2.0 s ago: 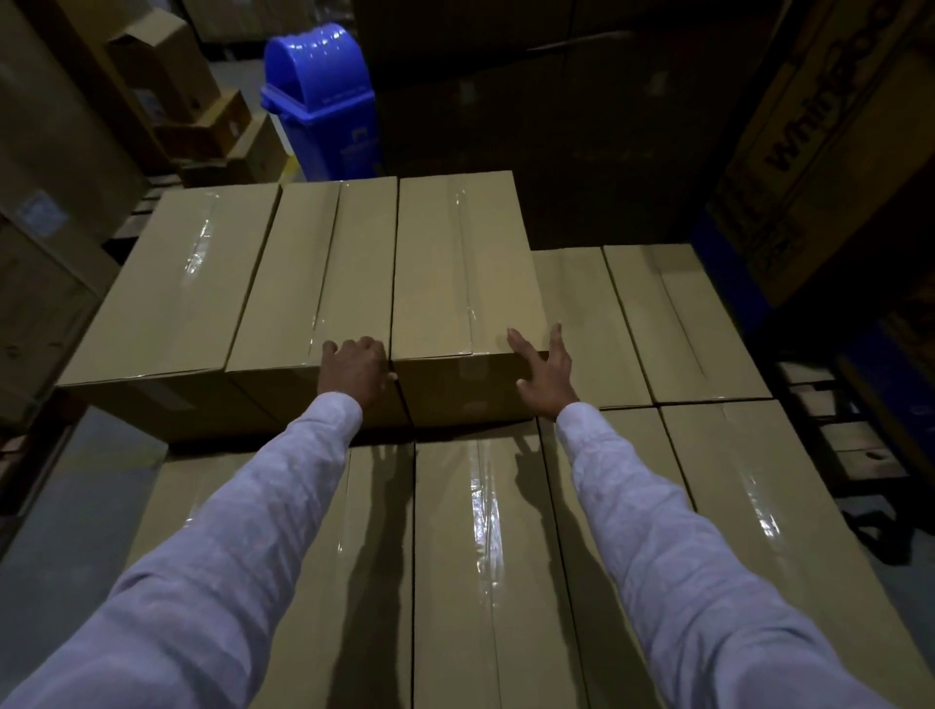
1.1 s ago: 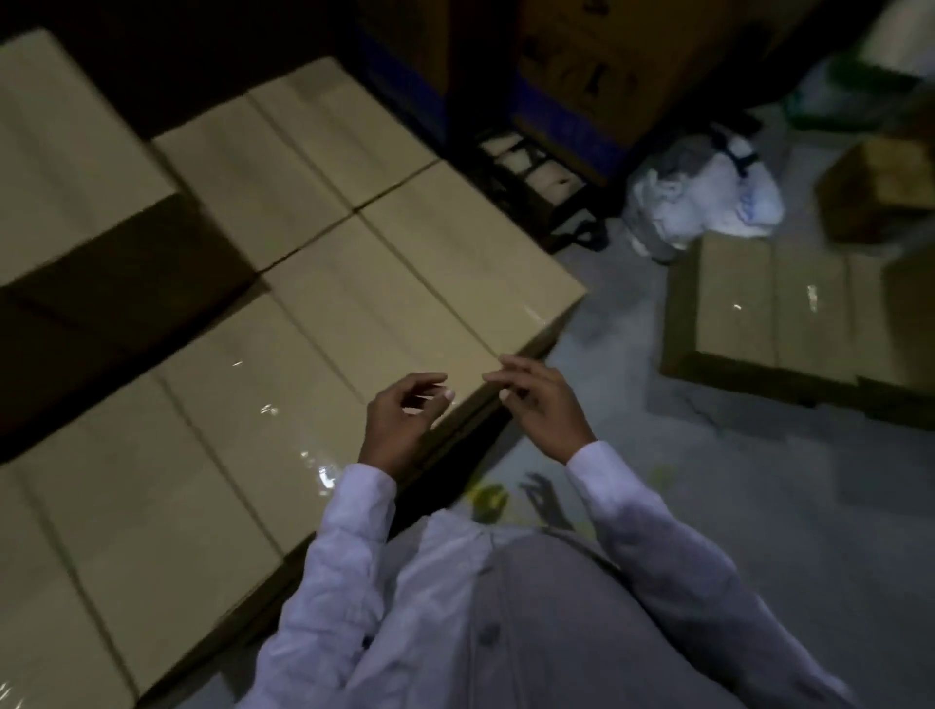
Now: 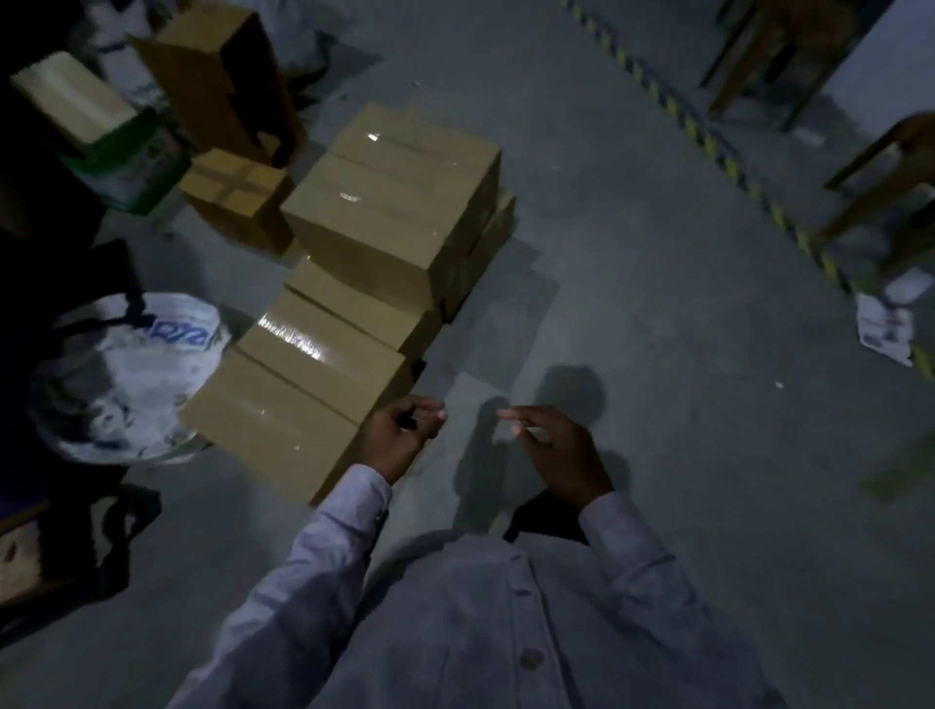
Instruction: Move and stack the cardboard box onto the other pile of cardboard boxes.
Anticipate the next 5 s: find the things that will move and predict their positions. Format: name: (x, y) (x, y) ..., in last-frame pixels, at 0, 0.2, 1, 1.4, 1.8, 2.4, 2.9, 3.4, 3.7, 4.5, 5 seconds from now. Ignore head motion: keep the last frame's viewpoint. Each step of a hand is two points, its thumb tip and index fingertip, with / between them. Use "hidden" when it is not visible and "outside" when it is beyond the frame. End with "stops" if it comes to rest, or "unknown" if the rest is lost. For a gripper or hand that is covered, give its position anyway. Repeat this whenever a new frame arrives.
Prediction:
taped brown cardboard box: (373, 234) (373, 234) (373, 234) (378, 254) (376, 260) (298, 273) (247, 459) outside outside outside outside
left hand: (441, 412)/(441, 407) (495, 296)/(494, 291) (394, 182)/(384, 182) (393, 230)/(378, 222) (387, 240)/(370, 234) (336, 205)/(302, 203) (344, 384)/(305, 399) outside outside unknown
right hand: (519, 423)/(503, 410) (551, 315)/(540, 304) (458, 138)/(445, 136) (419, 190)/(409, 188) (414, 218)/(400, 206) (356, 162)/(320, 153) (310, 297)/(268, 304) (70, 623)/(1, 674) outside outside unknown

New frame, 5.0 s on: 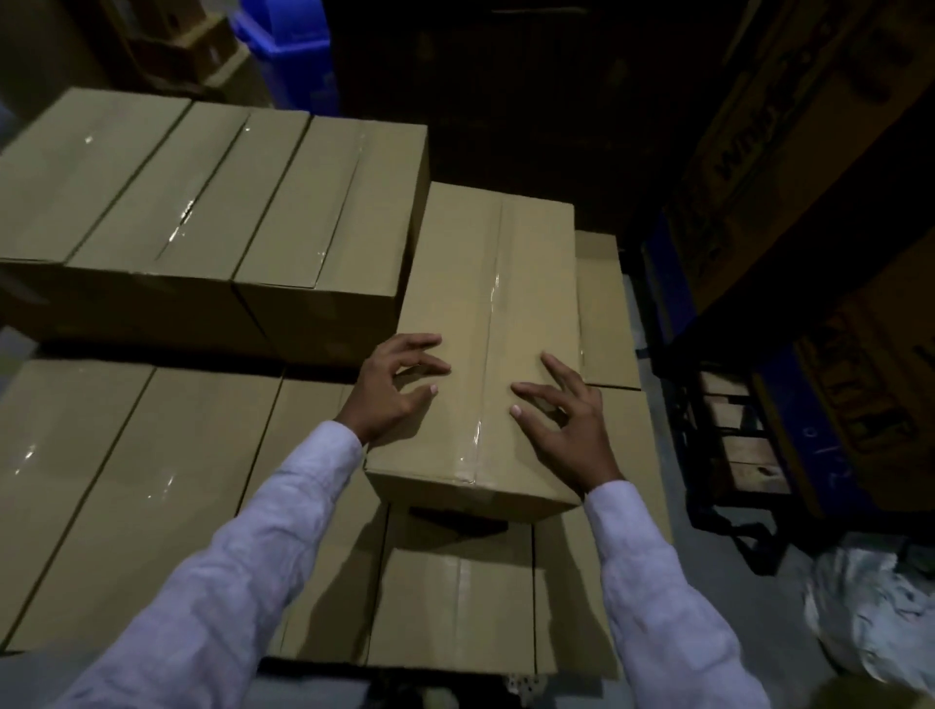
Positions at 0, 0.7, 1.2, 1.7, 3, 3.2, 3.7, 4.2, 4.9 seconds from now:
taped brown cardboard box: (485, 344) (472, 328) (473, 279) (475, 246) (506, 334) stops
left hand: (434, 384)/(445, 363) (396, 454)/(406, 384) (401, 370)/(409, 313) (402, 323)/(389, 279) (528, 550)/(530, 535) (594, 634)/(601, 620) outside outside unknown
right hand: (514, 406)/(516, 383) (521, 464)/(526, 396) (522, 386)/(521, 326) (527, 334)/(520, 286) (561, 584)/(573, 548) (618, 686)/(645, 660) outside outside unknown

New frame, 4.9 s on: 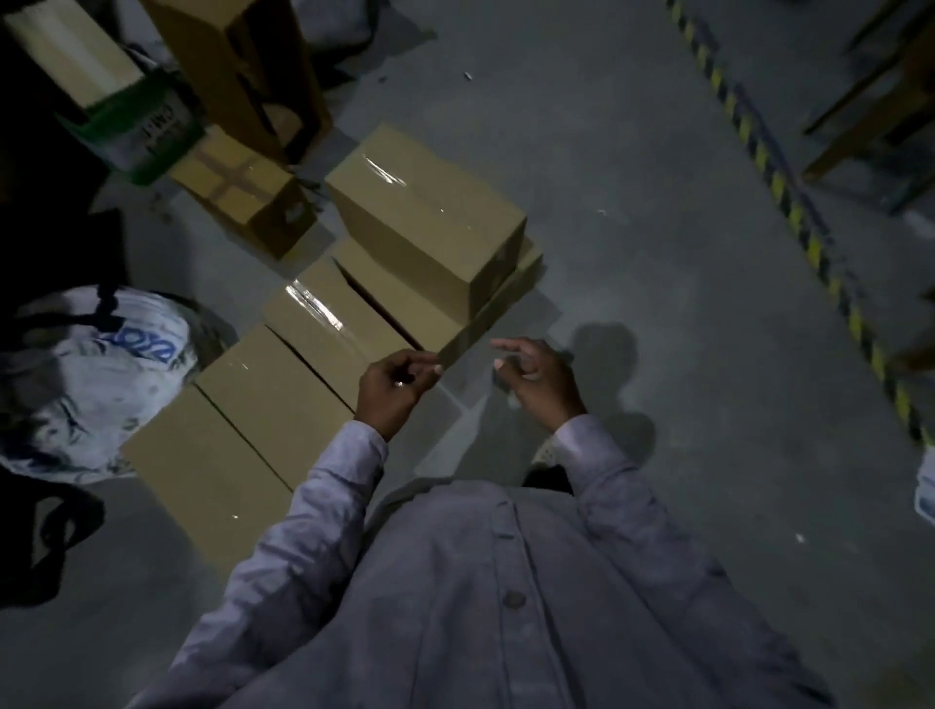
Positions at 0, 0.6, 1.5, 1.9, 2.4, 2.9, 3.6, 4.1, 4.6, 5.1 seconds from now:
taped brown cardboard box: (427, 219) (427, 219) (419, 207) (413, 201) (361, 463) outside outside outside outside outside
left hand: (441, 362)/(437, 356) (449, 229)/(440, 223) (454, 227)/(437, 217) (463, 201)/(430, 197) (453, 470)/(405, 496) outside outside outside unknown
right hand: (498, 357)/(490, 340) (516, 176)/(504, 163) (472, 208)/(456, 192) (466, 167)/(438, 159) (412, 386)/(368, 401) outside outside outside outside outside

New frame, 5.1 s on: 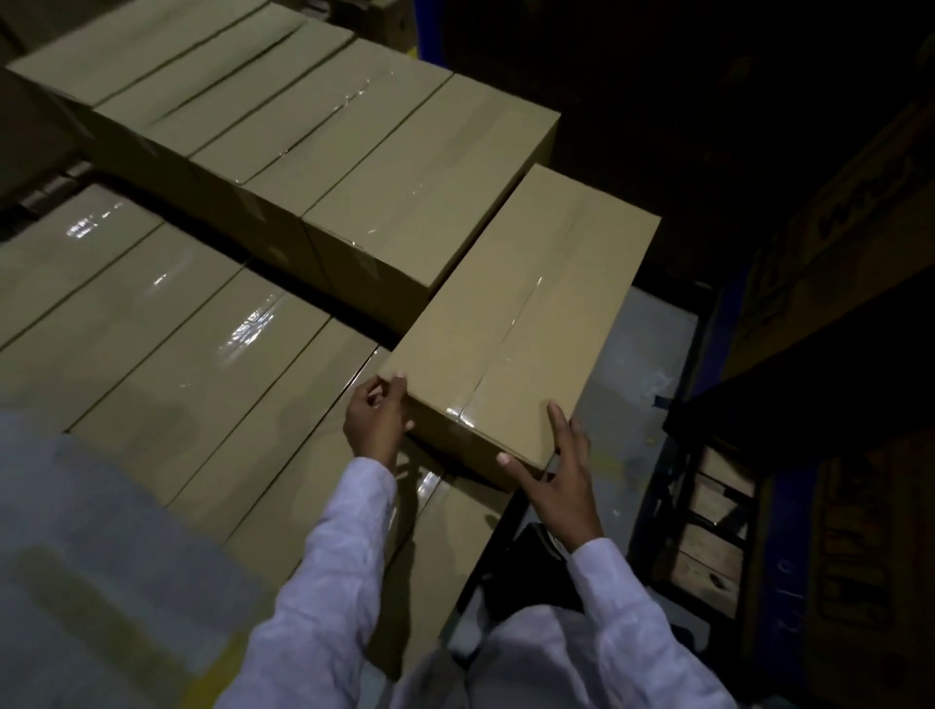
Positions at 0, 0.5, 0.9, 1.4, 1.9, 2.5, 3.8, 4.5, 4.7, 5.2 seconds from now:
taped brown cardboard box: (519, 319) (531, 290) (548, 267) (554, 259) (558, 247) (559, 274) stops
left hand: (401, 373)/(388, 375) (420, 335)/(398, 334) (436, 310)/(413, 310) (438, 299)/(418, 303) (441, 299)/(409, 296) (358, 455)/(357, 443) outside unknown
right hand: (504, 452)/(551, 398) (518, 407)/(555, 355) (533, 377)/(568, 327) (539, 363)/(571, 311) (531, 368)/(535, 320) (441, 456)/(418, 434) outside unknown

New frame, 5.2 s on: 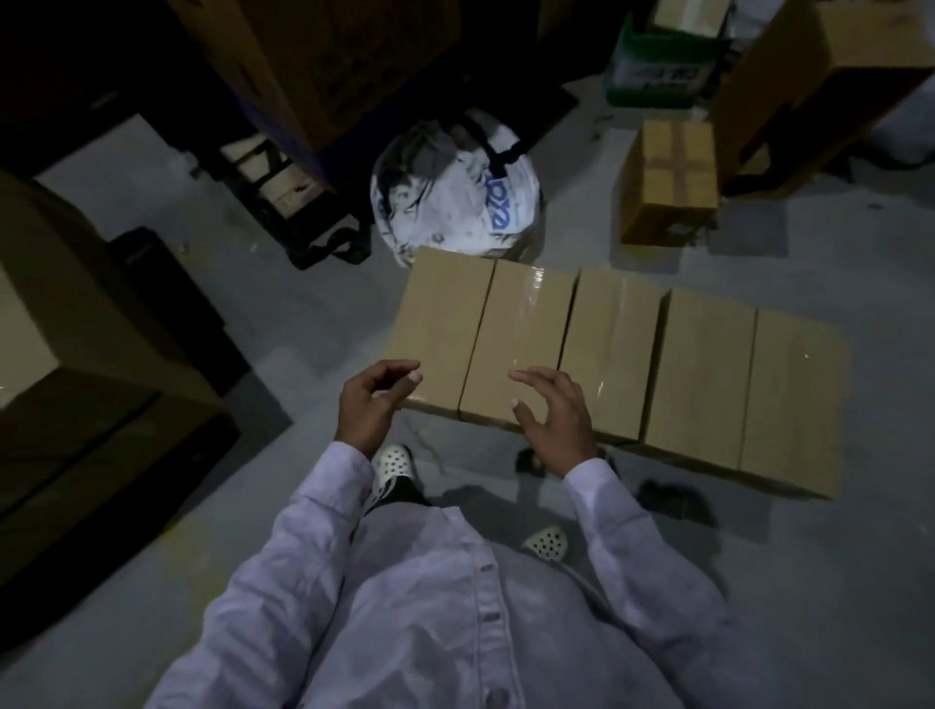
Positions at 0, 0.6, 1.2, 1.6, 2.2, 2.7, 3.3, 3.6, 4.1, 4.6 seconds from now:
taped brown cardboard box: (438, 329) (438, 329) (430, 327) (405, 324) (118, 359) outside outside outside outside outside
left hand: (415, 374)/(417, 365) (388, 339)/(394, 325) (392, 361)/(402, 344) (368, 360)/(376, 342) (52, 479)/(37, 430) outside outside outside outside outside
right hand: (519, 398)/(512, 371) (444, 357)/(446, 340) (423, 379)/(428, 363) (407, 373)/(410, 356) (161, 444)/(150, 386) outside outside outside outside outside

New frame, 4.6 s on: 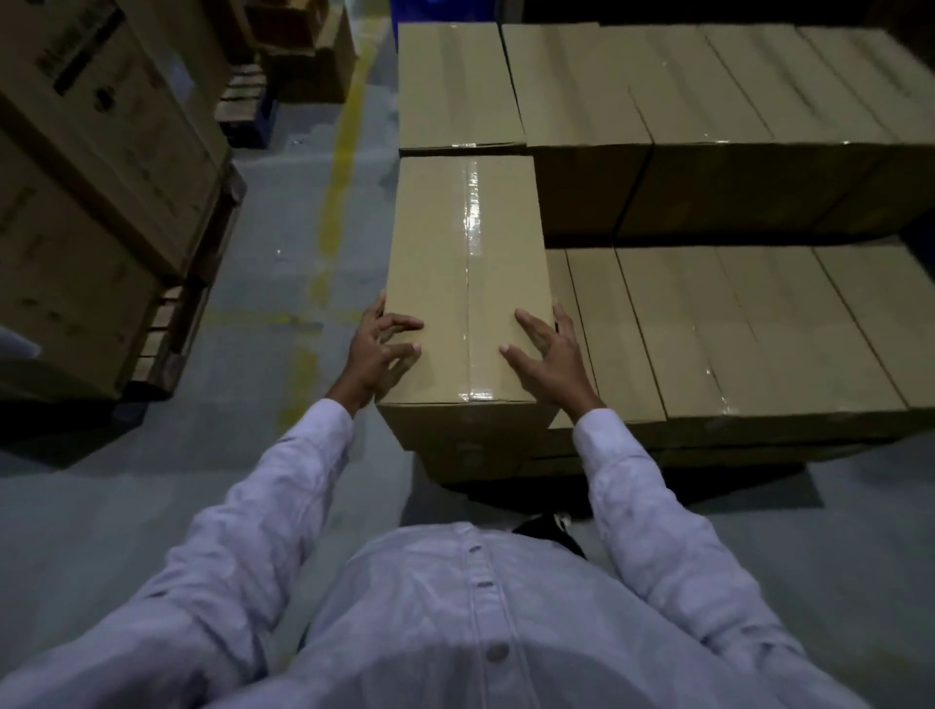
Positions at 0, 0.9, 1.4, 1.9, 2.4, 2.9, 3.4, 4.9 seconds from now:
left hand: (420, 353)/(419, 324) (414, 400)/(410, 341) (415, 395)/(413, 341) (409, 393)/(409, 339) (406, 392)/(405, 339) (402, 395)/(401, 344) (402, 394)/(401, 344) (409, 329)/(399, 298)
right hand: (502, 346)/(520, 311) (536, 393)/(544, 333) (543, 390)/(546, 331) (539, 387)/(543, 330) (534, 386)/(539, 327) (532, 389)/(540, 329) (532, 388)/(540, 331) (516, 324)/(531, 294)

